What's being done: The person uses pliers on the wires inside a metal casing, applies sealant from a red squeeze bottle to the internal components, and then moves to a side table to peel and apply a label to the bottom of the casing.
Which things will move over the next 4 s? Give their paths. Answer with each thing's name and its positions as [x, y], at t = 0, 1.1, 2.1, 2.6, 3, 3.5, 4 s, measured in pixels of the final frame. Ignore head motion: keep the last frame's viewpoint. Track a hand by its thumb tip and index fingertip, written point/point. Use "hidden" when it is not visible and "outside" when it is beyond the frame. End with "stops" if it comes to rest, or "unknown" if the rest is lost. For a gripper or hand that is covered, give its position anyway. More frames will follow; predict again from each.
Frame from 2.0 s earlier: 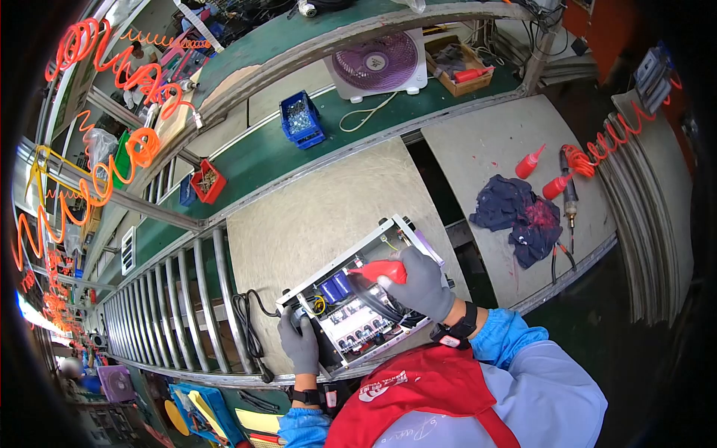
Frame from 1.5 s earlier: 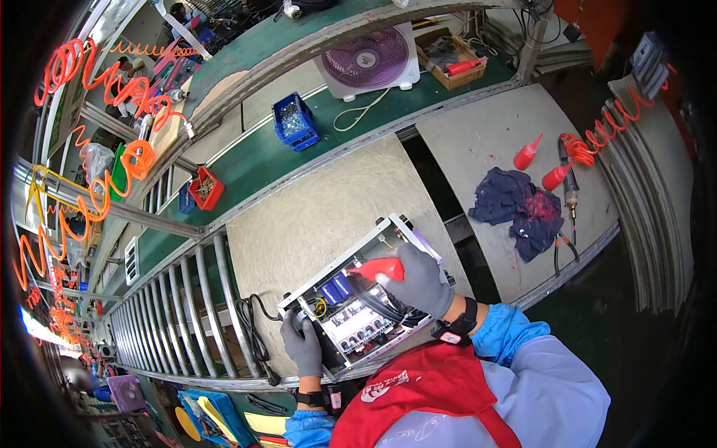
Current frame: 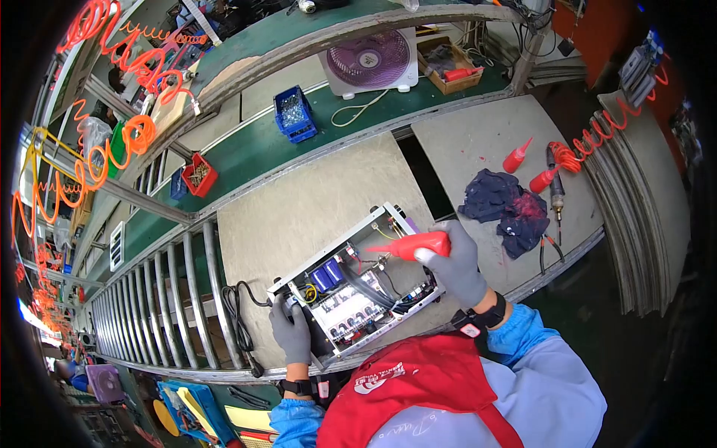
red squeeze bottle: [419, 246] [416, 266] [423, 267] [422, 267] [456, 291] [453, 309] [452, 308]
right hand: [417, 254]/[431, 235] [413, 273]/[427, 256] [421, 271]/[435, 254] [420, 272]/[436, 255] [453, 298]/[469, 276] [451, 315]/[468, 300] [449, 314]/[466, 299]

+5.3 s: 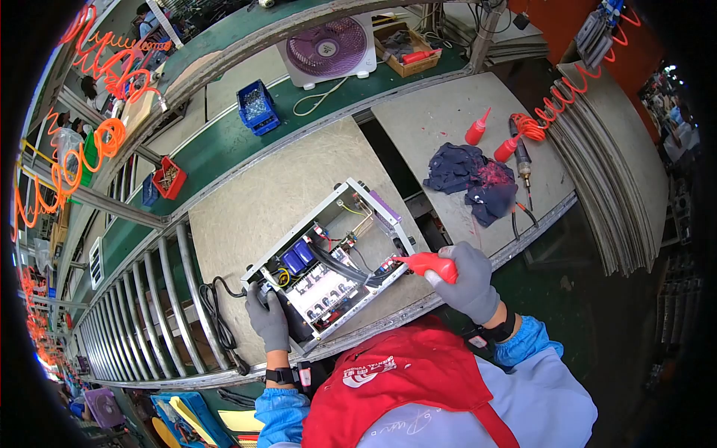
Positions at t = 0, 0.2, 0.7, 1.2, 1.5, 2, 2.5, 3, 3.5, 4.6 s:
red squeeze bottle: [431, 265] [431, 265] [468, 244] [496, 249] [488, 241] [434, 217] [404, 217] [394, 217] [394, 214] [406, 209]
open metal electronics casing with power cord: [330, 262] [330, 262] [336, 261] [344, 260] [325, 251] [307, 233] [305, 237] stops
left hand: [269, 295]/[253, 283] [269, 295]/[253, 283] [307, 309]/[295, 296] [335, 319]/[333, 311] [278, 270]/[277, 252] [257, 244]/[258, 227] [264, 246]/[266, 232] stops
right hand: [429, 274]/[443, 257] [430, 272]/[443, 255] [486, 241]/[483, 239] [517, 248]/[505, 245] [505, 243]/[501, 232] [426, 231]/[457, 207] [402, 229]/[422, 207] [393, 227]/[412, 205] [393, 221]/[411, 201] [409, 215]/[427, 196]

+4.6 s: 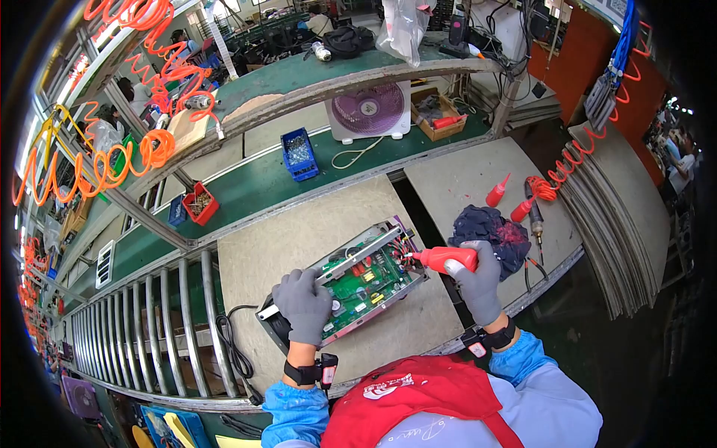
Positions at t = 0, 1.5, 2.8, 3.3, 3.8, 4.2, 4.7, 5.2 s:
red squeeze bottle: [446, 259] [456, 264] [445, 273] [444, 276] [445, 278] [449, 275] [459, 275] [458, 273]
right hand: [448, 264]/[464, 249] [460, 269]/[475, 253] [445, 282]/[464, 265] [444, 286]/[462, 270] [444, 286]/[461, 270] [449, 282]/[467, 264] stops

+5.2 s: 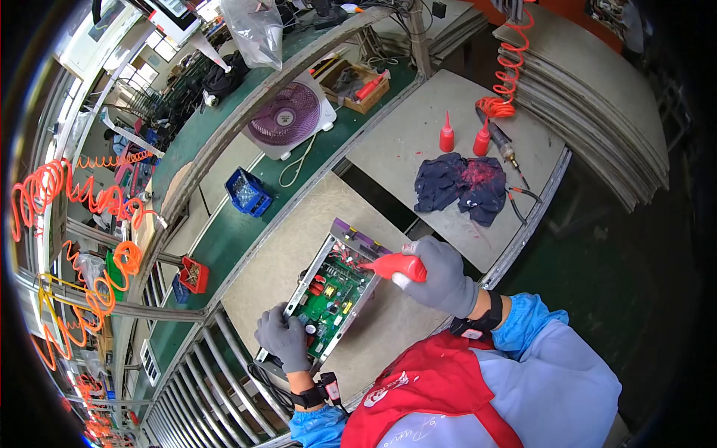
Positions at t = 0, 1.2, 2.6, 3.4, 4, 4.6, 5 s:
red squeeze bottle: [398, 267] [418, 253] [323, 254] [323, 255] [329, 251] [326, 269] [329, 265]
open metal electronics casing with power cord: [326, 299] [317, 296] [295, 302] stops
left hand: [289, 319]/[286, 306] [328, 330]/[310, 320] [271, 296]/[265, 294] [272, 296]/[266, 294] [273, 294]/[267, 293] stops
right hand: [397, 276]/[407, 252] [420, 257]/[430, 235] [331, 262]/[329, 247] [333, 261]/[330, 248] [337, 260]/[337, 244] [334, 278]/[333, 261] [336, 273]/[335, 256]

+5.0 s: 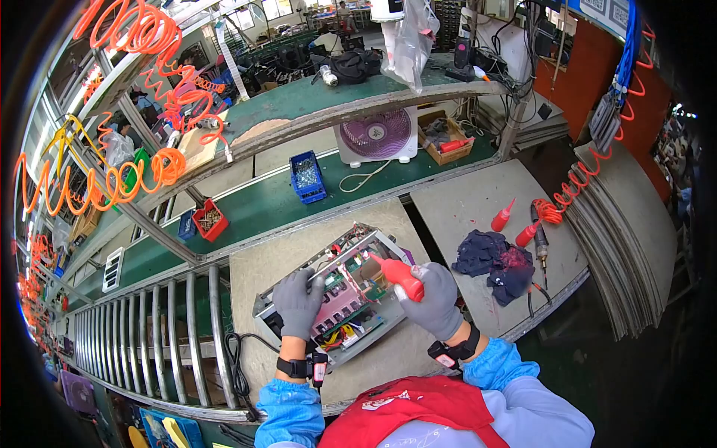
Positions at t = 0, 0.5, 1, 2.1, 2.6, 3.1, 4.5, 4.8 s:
red squeeze bottle: [401, 277] [400, 281] [397, 282] [439, 302] [433, 304] [423, 302] [397, 293] [393, 292]
right hand: [400, 286]/[414, 271] [400, 291]/[414, 276] [397, 292]/[412, 277] [437, 310]/[453, 294] [434, 312]/[444, 300] [423, 310]/[431, 297] [396, 301]/[406, 286] [393, 299]/[402, 285]

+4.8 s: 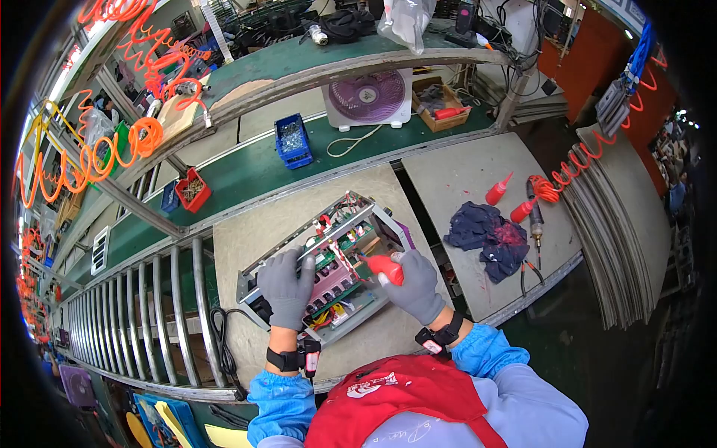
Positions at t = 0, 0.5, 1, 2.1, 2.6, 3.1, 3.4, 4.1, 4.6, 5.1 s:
red squeeze bottle: [384, 268] [383, 269] [410, 283] [388, 305] [396, 296] [367, 316] [366, 320] [369, 320] [361, 330] [359, 332]
right hand: [383, 275]/[394, 260] [383, 276]/[392, 260] [407, 291]/[422, 272] [388, 312]/[399, 294] [398, 297]/[407, 286] [366, 323]/[375, 303] [368, 326]/[375, 309] [371, 325]/[377, 311] [363, 336]/[367, 321] [362, 341]/[362, 324]

